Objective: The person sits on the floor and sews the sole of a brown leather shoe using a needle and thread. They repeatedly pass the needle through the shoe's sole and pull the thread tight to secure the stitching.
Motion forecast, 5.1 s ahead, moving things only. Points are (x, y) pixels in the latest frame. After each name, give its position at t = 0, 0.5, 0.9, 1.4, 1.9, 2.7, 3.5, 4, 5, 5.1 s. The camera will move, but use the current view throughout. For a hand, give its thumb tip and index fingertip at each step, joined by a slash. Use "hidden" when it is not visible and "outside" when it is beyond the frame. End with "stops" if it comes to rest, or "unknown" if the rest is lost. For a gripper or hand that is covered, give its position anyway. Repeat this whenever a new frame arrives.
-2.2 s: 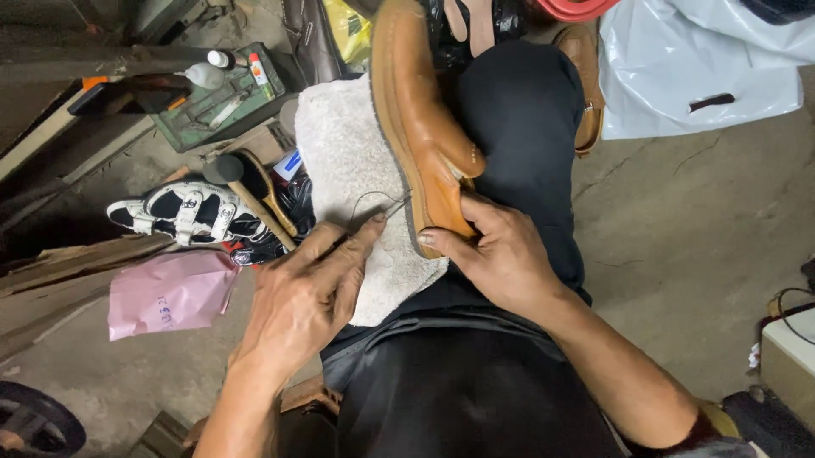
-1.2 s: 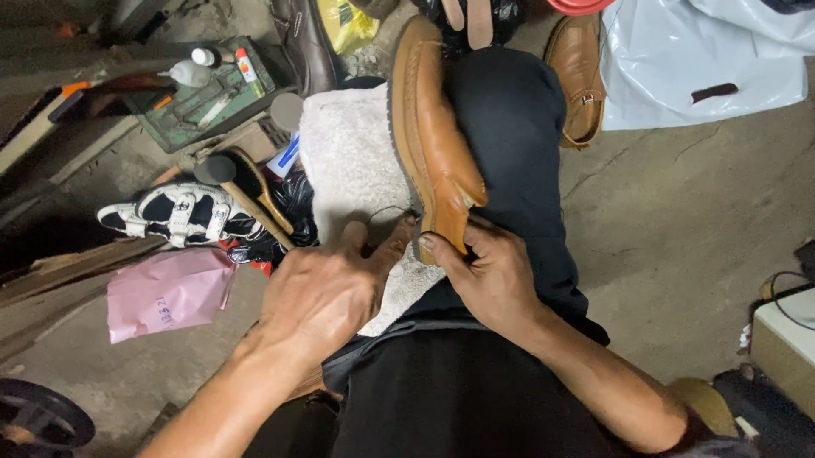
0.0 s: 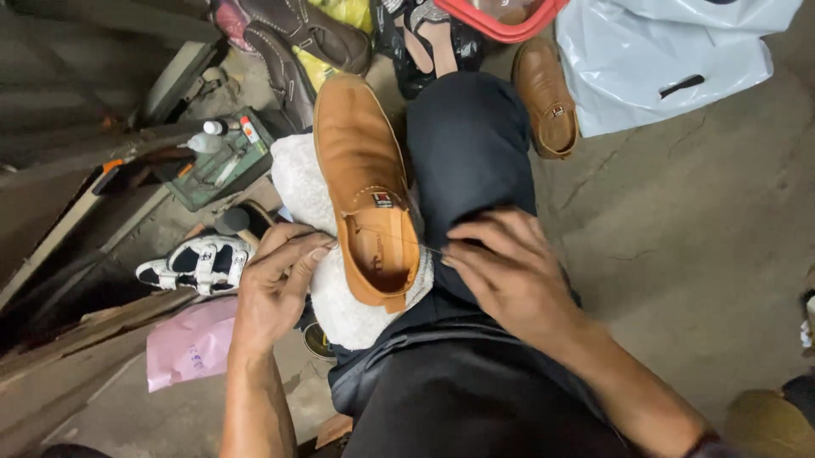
tan leather shoe: (364, 188) (392, 180) (396, 175) (397, 180) (413, 185) (395, 177) (401, 187) (402, 195) stops
sewing awl needle: (335, 242) (365, 230) (370, 224) (338, 247) (333, 262) hidden (391, 277) (178, 416) (379, 290) (387, 294)
dark sewing thread: (414, 243) (433, 230) (394, 232) (357, 235) (361, 244) hidden (381, 240) (365, 247) (394, 257) (401, 252)
left hand: (321, 252)/(336, 244) (347, 242)/(354, 239) (350, 237)/(355, 241) (363, 248)/(324, 258) (375, 272)/(328, 280) (378, 276)/(381, 267) (366, 257)/(354, 220) (87, 424)/(113, 431) (384, 273)/(390, 259) (389, 274)/(397, 256)
right hand: (454, 255)/(445, 251) (467, 240)/(452, 231) (430, 230)/(416, 209) (432, 235)/(416, 202) (570, 247)/(548, 253) (399, 269)/(421, 220) (418, 268)/(463, 263) (472, 266)/(484, 262) (642, 188)/(627, 216) (610, 208)/(605, 231)

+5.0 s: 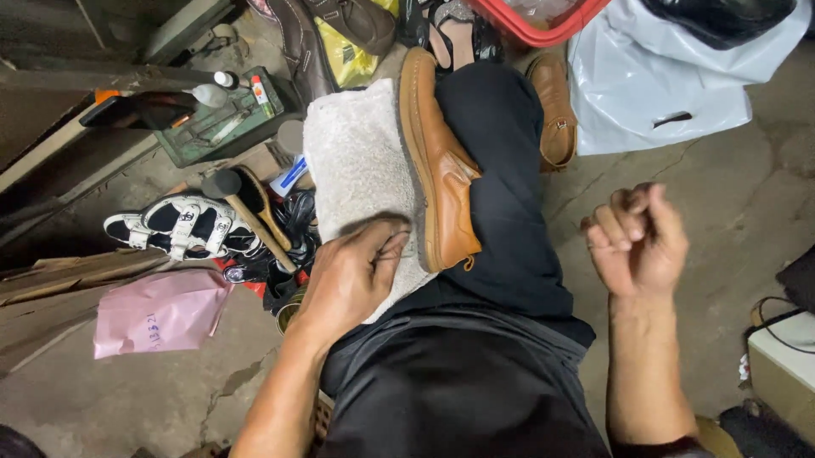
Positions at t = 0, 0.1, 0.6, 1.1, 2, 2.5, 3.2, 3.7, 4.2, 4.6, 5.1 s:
tan leather shoe: (438, 162) (438, 162) (438, 162) (431, 158) (423, 153) (425, 144) (407, 172) (423, 159) (423, 154) (425, 152) (424, 160)
sewing awl needle: (392, 260) (400, 264) (401, 250) (403, 236) (408, 233) (389, 230) (357, 226) (379, 216) (399, 209) (401, 201) (384, 218)
dark sewing thread: (415, 226) (419, 224) (404, 215) (388, 205) (388, 205) (388, 205) hidden hidden hidden hidden (389, 215)
left hand: (401, 243)/(407, 230) (405, 245)/(415, 228) (390, 253)/(383, 230) (370, 282)/(390, 249) (332, 277)/(401, 236) (399, 247)/(416, 237) (341, 239)/(352, 229) (364, 224)/(377, 224) (386, 216)/(392, 223) (382, 212)/(389, 219) (394, 225)/(372, 227)
right hand: (652, 191)/(637, 214) (615, 211)/(609, 232) (586, 238)/(579, 242) (416, 251)/(425, 229) (414, 248)/(423, 234) (422, 231)/(429, 230) (475, 238)/(480, 221) (561, 292)/(549, 298) (447, 214)/(435, 203) (437, 220)/(430, 217) (443, 227)/(438, 203)

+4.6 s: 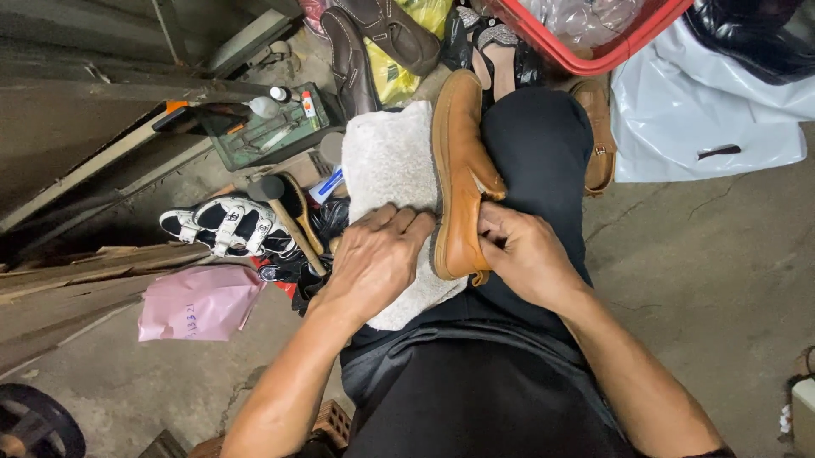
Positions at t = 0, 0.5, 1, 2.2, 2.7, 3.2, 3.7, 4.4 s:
tan leather shoe: (463, 176) (462, 182) (474, 187) (481, 182) (462, 186) (477, 188) (464, 169) (467, 167)
sewing awl needle: (437, 220) (419, 235) (346, 260) hidden hidden hidden hidden (187, 380)
dark sewing thread: hidden (425, 232) (407, 241) (440, 234) (392, 249) (426, 245) (416, 251) (397, 231)
left hand: (418, 229)/(424, 236) (429, 243)/(406, 242) (372, 283)/(329, 279) (410, 236)/(414, 244) (404, 311)/(391, 340) (386, 251)/(390, 254) (378, 316)/(387, 312) (189, 369)/(207, 398)
right hand: (470, 241)/(464, 237) (475, 248)/(472, 224) (515, 249)/(501, 245) (477, 268)/(527, 194) (445, 270)/(484, 204) (461, 269)/(500, 208) (451, 244)/(489, 176) (529, 240)/(527, 256)

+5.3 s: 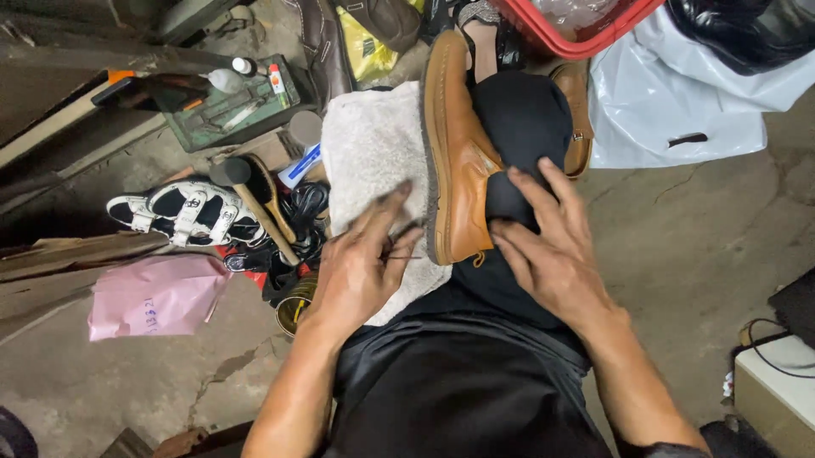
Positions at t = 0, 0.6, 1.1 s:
sewing awl needle: (405, 257) (414, 274) hidden
dark sewing thread: (415, 223) (439, 226) hidden
left hand: (415, 240)/(410, 195) (435, 238)/(447, 228) (380, 244)/(373, 224)
right hand: (496, 236)/(497, 225) (569, 271)/(567, 293) (595, 270)/(588, 261)

